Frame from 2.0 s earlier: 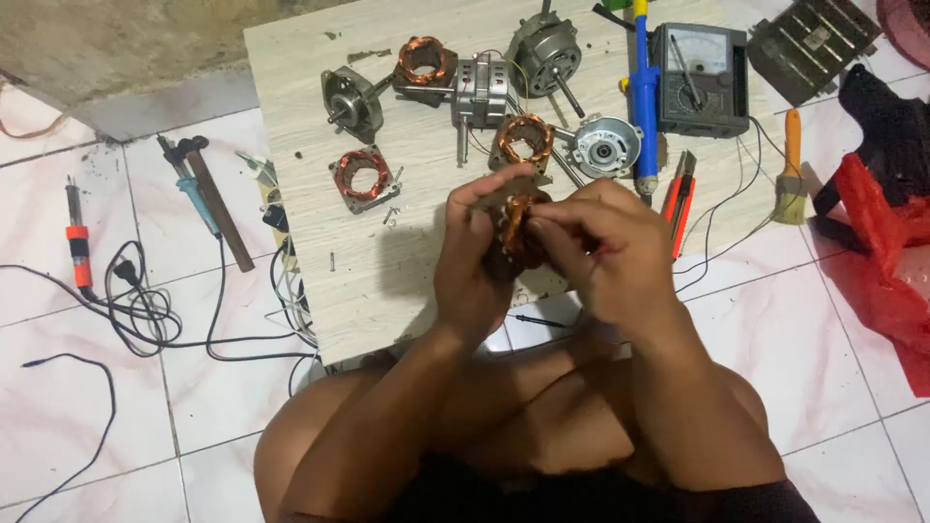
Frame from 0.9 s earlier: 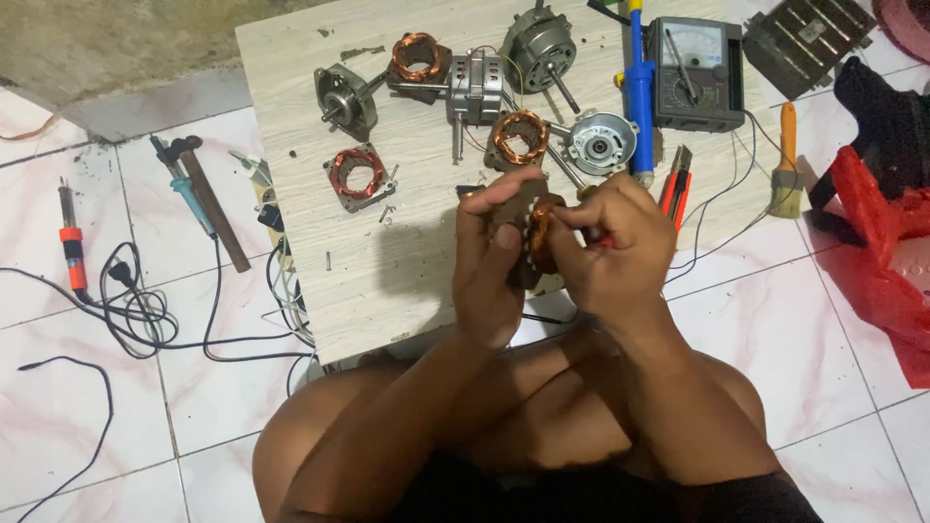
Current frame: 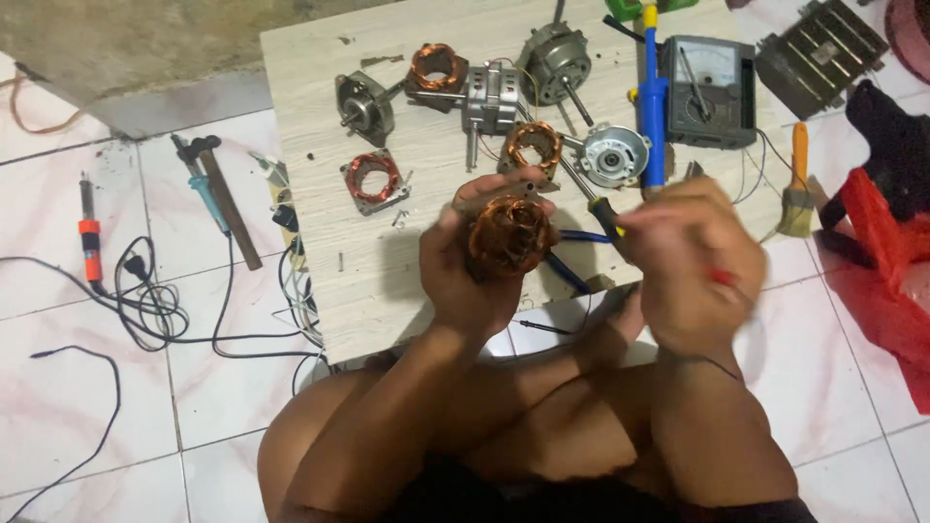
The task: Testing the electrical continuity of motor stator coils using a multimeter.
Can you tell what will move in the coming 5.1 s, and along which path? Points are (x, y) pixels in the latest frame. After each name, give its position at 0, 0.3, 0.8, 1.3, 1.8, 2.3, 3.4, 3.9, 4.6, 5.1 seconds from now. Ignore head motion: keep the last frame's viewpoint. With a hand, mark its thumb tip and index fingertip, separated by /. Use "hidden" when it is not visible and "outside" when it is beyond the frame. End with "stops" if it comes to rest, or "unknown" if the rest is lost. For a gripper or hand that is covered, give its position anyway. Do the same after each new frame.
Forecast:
red multimeter probe: (718, 276) (633, 253) (614, 239) (604, 231) (607, 229) (605, 246) (643, 275) (608, 258) (607, 239) (597, 253)
left hand: (450, 213)/(498, 178) (450, 211)/(497, 178) (464, 215)/(506, 185) (466, 210)/(513, 186) (470, 213)/(519, 187) (479, 208)/(524, 189) (468, 213)/(506, 191) (512, 237)/(507, 202) (518, 243)/(504, 205) (528, 244)/(507, 205)
right hand: (654, 222)/(632, 224) (684, 236)/(628, 233) (579, 241)/(578, 221) (576, 239)/(567, 220) (575, 232)/(566, 228) (569, 249)/(571, 250) (596, 234)/(581, 212) (545, 245)/(553, 231) (554, 235)/(554, 242) (563, 226)/(551, 228)

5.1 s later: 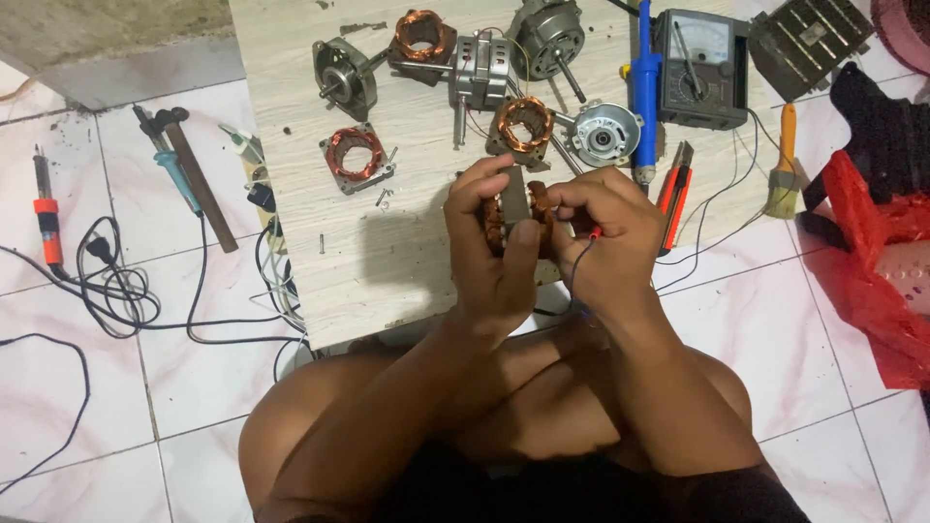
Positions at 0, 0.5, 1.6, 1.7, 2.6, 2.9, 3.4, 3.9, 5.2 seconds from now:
red multimeter probe: (593, 232) (602, 219) (594, 242) (594, 242) (595, 233) (594, 230) (593, 226) (600, 229) (611, 220)
left hand: (525, 221)/(503, 179) (487, 190)/(495, 169) (491, 200)/(487, 170) (487, 201)/(482, 172) (495, 211)/(494, 176) (489, 211)/(490, 181) (516, 220)/(507, 186) (528, 220)/(507, 180) (543, 232)/(508, 187)
right hand: (559, 203)/(546, 205) (533, 200)/(545, 187) (540, 201)/(540, 197) (538, 201)/(541, 197) (539, 206)/(543, 199) (534, 216)/(539, 204) (534, 222)/(536, 210) (546, 207)/(545, 202) (554, 209)/(560, 206)

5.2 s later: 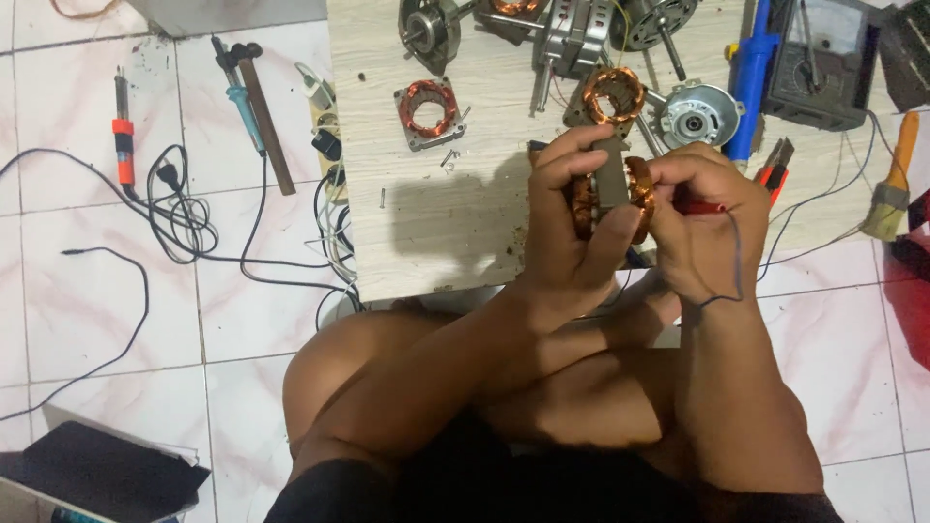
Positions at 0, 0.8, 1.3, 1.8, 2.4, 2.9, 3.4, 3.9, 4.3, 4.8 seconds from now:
copper-wound motor stator: (612, 195) (609, 191) (613, 187) (607, 182) (606, 188) (600, 197) (578, 177) (599, 189) (604, 194) (588, 185)
red multimeter probe: (700, 208) (692, 213) (698, 205) (669, 223) (693, 219) (695, 227) (721, 259) (685, 248) (688, 224) (726, 232)
left hand: (631, 211)/(600, 157) (624, 207)/(597, 151) (616, 200)/(601, 152) (618, 200)/(599, 152) (611, 188)/(609, 149) (580, 156)/(586, 134) (517, 124)/(587, 112) (569, 148)/(600, 127) (583, 154)/(599, 142) (536, 136)/(586, 123)
right hand: (636, 188)/(643, 186) (609, 187)/(631, 186) (626, 186)/(632, 189) (625, 185)/(620, 177) (622, 198)/(622, 191) (620, 194)/(620, 183) (642, 201)/(652, 177) (631, 194)/(635, 176) (624, 187)/(629, 185) (635, 192)/(649, 165)

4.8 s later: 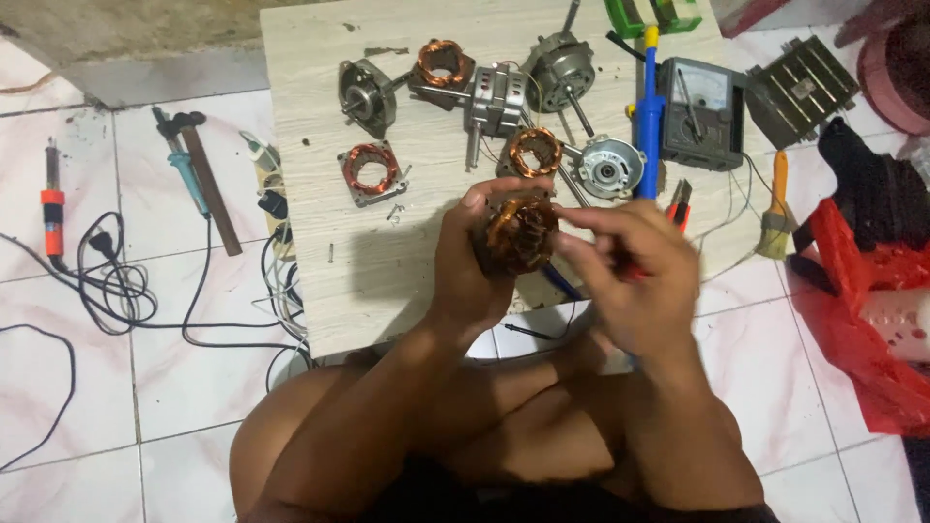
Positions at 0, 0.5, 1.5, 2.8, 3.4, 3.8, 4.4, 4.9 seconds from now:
copper-wound motor stator: (519, 234) (519, 241) (522, 240) (541, 216) (536, 221) (532, 209) (543, 200) (536, 197)
red multimeter probe: (634, 270) (628, 294) (591, 277) (612, 279) (604, 271) (634, 276) (625, 265) (627, 252)
left hand: (469, 193)/(513, 181) (466, 199)/(518, 182) (488, 198)/(519, 186) (507, 206)/(527, 161) (510, 201)/(524, 169) (491, 197)/(527, 167) (486, 186)/(523, 145) (489, 187)/(535, 143)
right hand: (556, 239)/(565, 216) (555, 254)/(563, 238) (551, 237)/(549, 230) (558, 227)/(565, 217) (553, 231)/(560, 224) (558, 253)/(590, 203) (564, 238)/(603, 178) (566, 224)/(595, 182)

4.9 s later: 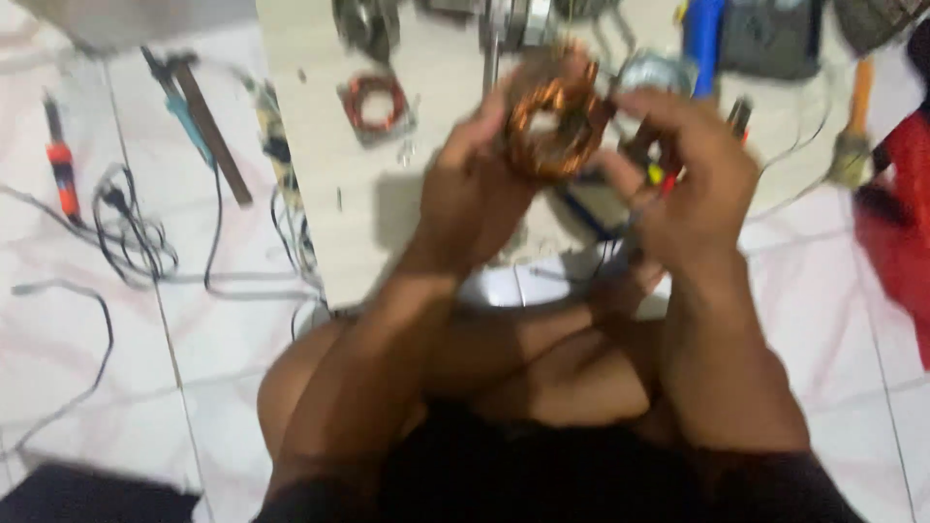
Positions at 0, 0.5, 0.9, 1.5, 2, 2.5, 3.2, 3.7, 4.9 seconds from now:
copper-wound motor stator: (557, 123) (538, 117) (555, 147) stops
red multimeter probe: (667, 180) (710, 196) (703, 174) (687, 179) (688, 181) (687, 181) (678, 171) (673, 175) (672, 186)
left hand: (501, 116)/(553, 57) (487, 116)/(522, 67) (512, 141)/(542, 74) (510, 148)/(537, 82) (513, 145)/(536, 83) (515, 148)/(531, 82) (531, 149)/(530, 81) (524, 147)/(532, 82) (537, 144)/(534, 79)
right hand: (593, 154)/(627, 98) (846, 174)/(746, 142) (677, 166)/(699, 142) (647, 166)/(674, 159) (645, 166)/(668, 161) (648, 166)/(674, 158) (638, 160)/(655, 153) (638, 159)/(650, 152) (630, 181)/(650, 150)

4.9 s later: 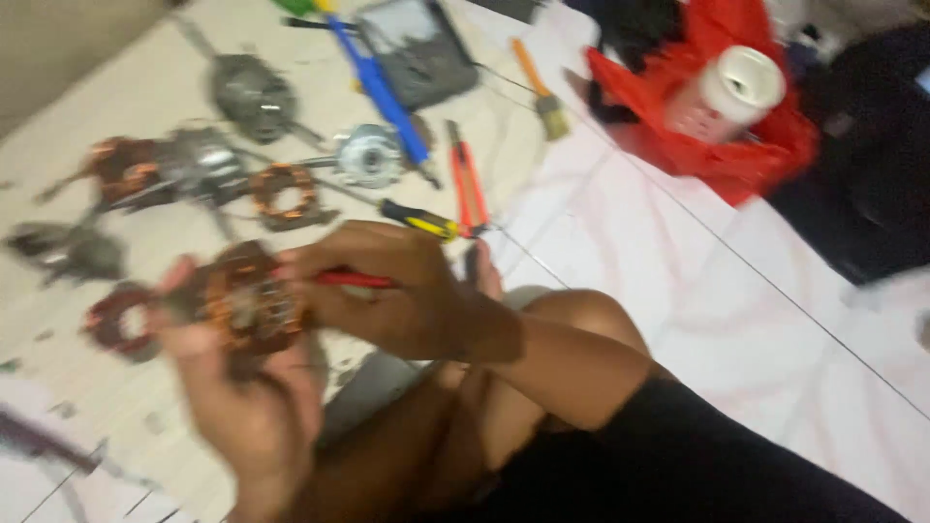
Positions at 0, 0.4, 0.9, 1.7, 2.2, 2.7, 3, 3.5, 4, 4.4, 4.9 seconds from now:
copper-wound motor stator: (247, 302) (259, 310) (255, 311) (257, 312) (254, 314) stops
red multimeter probe: (349, 279) (348, 282) (351, 283) (351, 285) (345, 288) (350, 291) (352, 291) (346, 300) (356, 294) (353, 294) (339, 307)
left hand: (210, 324)/(191, 262) (201, 324)/(189, 273) (184, 328)/(202, 265) (189, 330)/(208, 266) (189, 332)/(209, 268) (189, 337)/(209, 269) (190, 337)/(204, 272) stops
right hand: (308, 301)/(300, 271) (290, 299)/(296, 287) (298, 291)/(303, 286) (286, 295)/(303, 282) (277, 298)/(297, 285) (299, 297)/(300, 287) (315, 305)/(311, 292) (295, 309)/(298, 309) (298, 299)/(302, 299) (298, 296)/(302, 293) (278, 308)/(283, 296)

